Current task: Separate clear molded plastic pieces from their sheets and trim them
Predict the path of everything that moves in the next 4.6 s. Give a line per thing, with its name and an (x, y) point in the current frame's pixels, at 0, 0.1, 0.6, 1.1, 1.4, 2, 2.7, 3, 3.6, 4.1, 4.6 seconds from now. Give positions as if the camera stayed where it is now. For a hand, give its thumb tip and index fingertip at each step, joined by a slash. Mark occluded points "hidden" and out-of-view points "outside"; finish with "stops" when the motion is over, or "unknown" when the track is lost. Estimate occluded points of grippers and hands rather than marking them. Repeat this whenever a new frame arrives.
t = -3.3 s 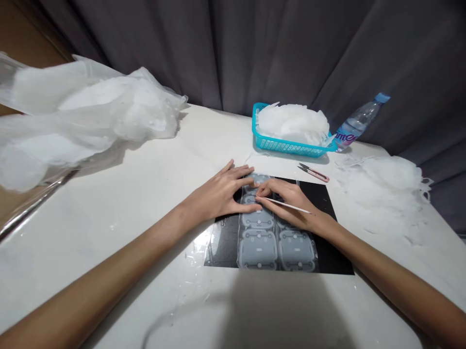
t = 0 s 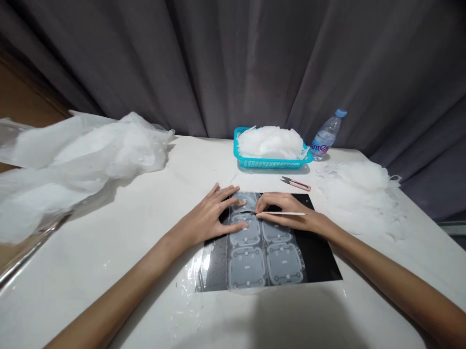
white flat-handled craft knife: (280, 213) (279, 214) (271, 220) (272, 209) (279, 216) (280, 212) (275, 219) (267, 221) (279, 205) (270, 205) (264, 220)
left hand: (246, 229)/(245, 203) (246, 229)/(244, 204) (249, 229)/(244, 187) (248, 225)/(234, 187) (244, 204)/(232, 220) (247, 201)/(245, 200) (253, 206)/(252, 208) (254, 207)/(256, 207) (251, 200)/(255, 207) (244, 196)/(248, 209) (246, 197)/(251, 197)
right hand: (258, 216)/(260, 217) (257, 217)/(259, 217) (246, 212)/(245, 211) (248, 210)/(246, 211) (253, 216)/(246, 213) (261, 197)/(261, 207) (257, 213)/(255, 214) (258, 207)/(258, 210) (257, 202)/(257, 205) (262, 200)/(260, 197) (253, 202)/(254, 204)

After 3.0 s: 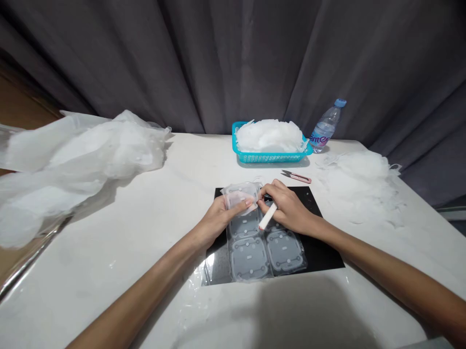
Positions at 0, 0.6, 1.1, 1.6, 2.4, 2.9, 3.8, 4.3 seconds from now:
white flat-handled craft knife: (269, 214) (281, 198) (271, 199) (266, 214) (269, 221) (262, 206) (277, 207) (268, 195)
clear molded plastic piece: (242, 199) (241, 201) (239, 199) (245, 190) (249, 200) (247, 208) (251, 214) (257, 214)
left hand: (256, 201)/(258, 202) (252, 195)/(257, 201) (245, 190)/(250, 204) (247, 192)/(252, 192) (255, 205)/(254, 208) (256, 214)/(253, 218) (252, 200)/(253, 203) (253, 200)/(256, 204)
right hand: (259, 201)/(260, 204) (258, 196)/(258, 199) (263, 194)/(261, 192) (254, 196)/(256, 199) (258, 202)/(254, 200) (257, 183)/(255, 186) (257, 189)/(255, 191) (249, 193)/(251, 197)

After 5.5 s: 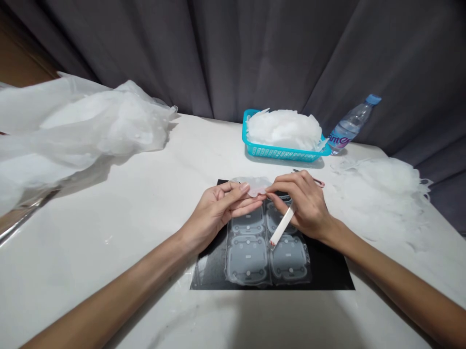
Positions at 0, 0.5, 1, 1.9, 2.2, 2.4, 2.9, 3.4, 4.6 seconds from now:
white flat-handled craft knife: (282, 225) (292, 236) (271, 185) (283, 185) (279, 195) (278, 193) (288, 181) (294, 209) hidden
clear molded plastic piece: (252, 186) (253, 190) (248, 213) (248, 207) (250, 212) (249, 214) (248, 207) (254, 201) (255, 202)
left hand: (254, 186)/(251, 196) (252, 191)/(247, 196) (248, 202)/(249, 202) (249, 195)/(244, 199) (259, 203)/(253, 199) (254, 204)/(247, 213) (252, 193)/(244, 196) (253, 197)/(245, 181) (259, 207)/(263, 205)
right hand: (271, 194)/(267, 192) (270, 205)/(266, 205) (244, 193)/(254, 197) (266, 185)/(270, 194) (261, 199)/(259, 203) (260, 194)/(262, 201) (278, 166)/(276, 167) (267, 198)/(266, 184) (272, 206)/(265, 205)

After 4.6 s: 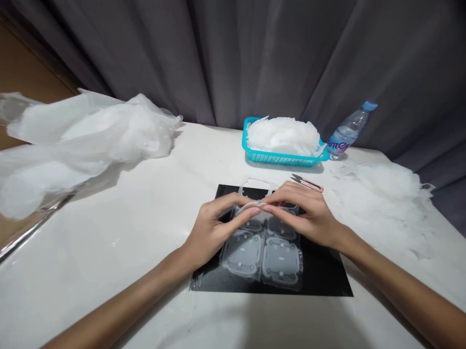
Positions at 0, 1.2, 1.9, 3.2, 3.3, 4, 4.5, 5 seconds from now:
pink-handled thread snips: (307, 182) (285, 197) (279, 207) (277, 207) (276, 207) (276, 206) (286, 197) (288, 197)
clear molded plastic piece: (252, 207) (246, 224) (247, 225) (248, 226) (248, 226) (248, 225) (252, 222) (258, 215)
left hand: (256, 211)/(259, 210) (261, 210)/(254, 216) (260, 212)/(254, 216) (258, 212)/(253, 218) (259, 212)/(254, 218) (259, 212)/(255, 219) (259, 209)/(260, 214) (256, 205)/(263, 209)
right hand: (267, 211)/(261, 210) (283, 202)/(273, 200) (276, 209)/(259, 206) (274, 211)/(258, 204) (274, 211)/(259, 204) (275, 210)/(259, 205) (285, 197)/(275, 207) (285, 206)/(267, 199)

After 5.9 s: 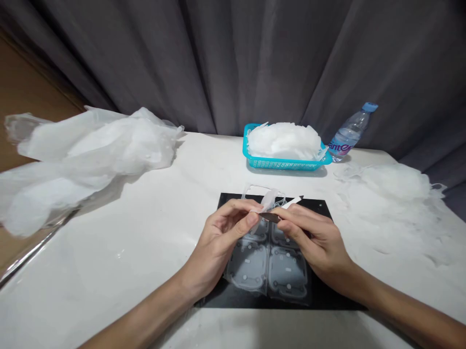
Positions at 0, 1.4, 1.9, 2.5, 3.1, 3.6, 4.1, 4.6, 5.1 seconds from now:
clear molded plastic piece: (266, 205) (260, 226) (262, 225) (265, 223) (263, 229) (264, 230) (265, 230) (267, 231) (270, 232)
left hand: (260, 214)/(259, 216) (263, 220)/(264, 226) (264, 220)/(264, 228) (263, 217)/(266, 222) (263, 215)/(267, 227) (263, 215)/(266, 227) (263, 215)/(267, 226) (265, 219)/(267, 229) (266, 220)/(269, 235)

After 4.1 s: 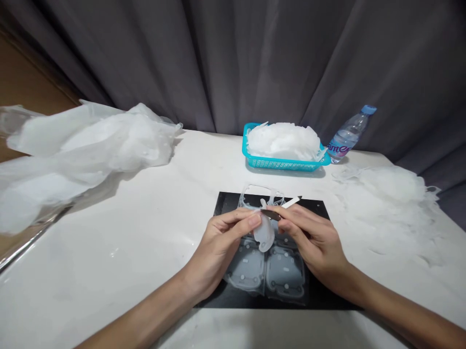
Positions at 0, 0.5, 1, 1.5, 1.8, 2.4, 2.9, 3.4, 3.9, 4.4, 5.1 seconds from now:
white flat-handled craft knife: (288, 205) (288, 205) (288, 205) (288, 205) (288, 205) (288, 205) (288, 205) (288, 205) (292, 207) (294, 195) (300, 180)
pink-handled thread snips: (277, 216) (277, 217) (277, 218) (278, 218) (280, 214) (315, 182) (314, 184) (313, 183) (319, 183) stops
clear molded plastic piece: (264, 229) (267, 231) (270, 231) (270, 233) (269, 231) (262, 218) (263, 217) (258, 221) (258, 229) (232, 100) hidden
left hand: (263, 214)/(267, 225) (265, 218)/(267, 229) (265, 219)/(269, 234) (265, 219)/(268, 233) (264, 217)/(265, 230) (260, 211)/(258, 217) (259, 211)/(255, 205) (256, 210)/(257, 210) (268, 220)/(260, 220) (235, 85)/(230, 92) (262, 97)/(265, 95)
right hand: (282, 222)/(264, 208) (281, 223)/(264, 208) (281, 224)/(266, 210) (281, 224)/(266, 211) (283, 219)/(266, 216) (312, 180)/(307, 190) (309, 181)/(305, 180) (307, 182)/(306, 180) (284, 205)/(281, 200) (286, 196)/(288, 200) (290, 192)/(289, 198)

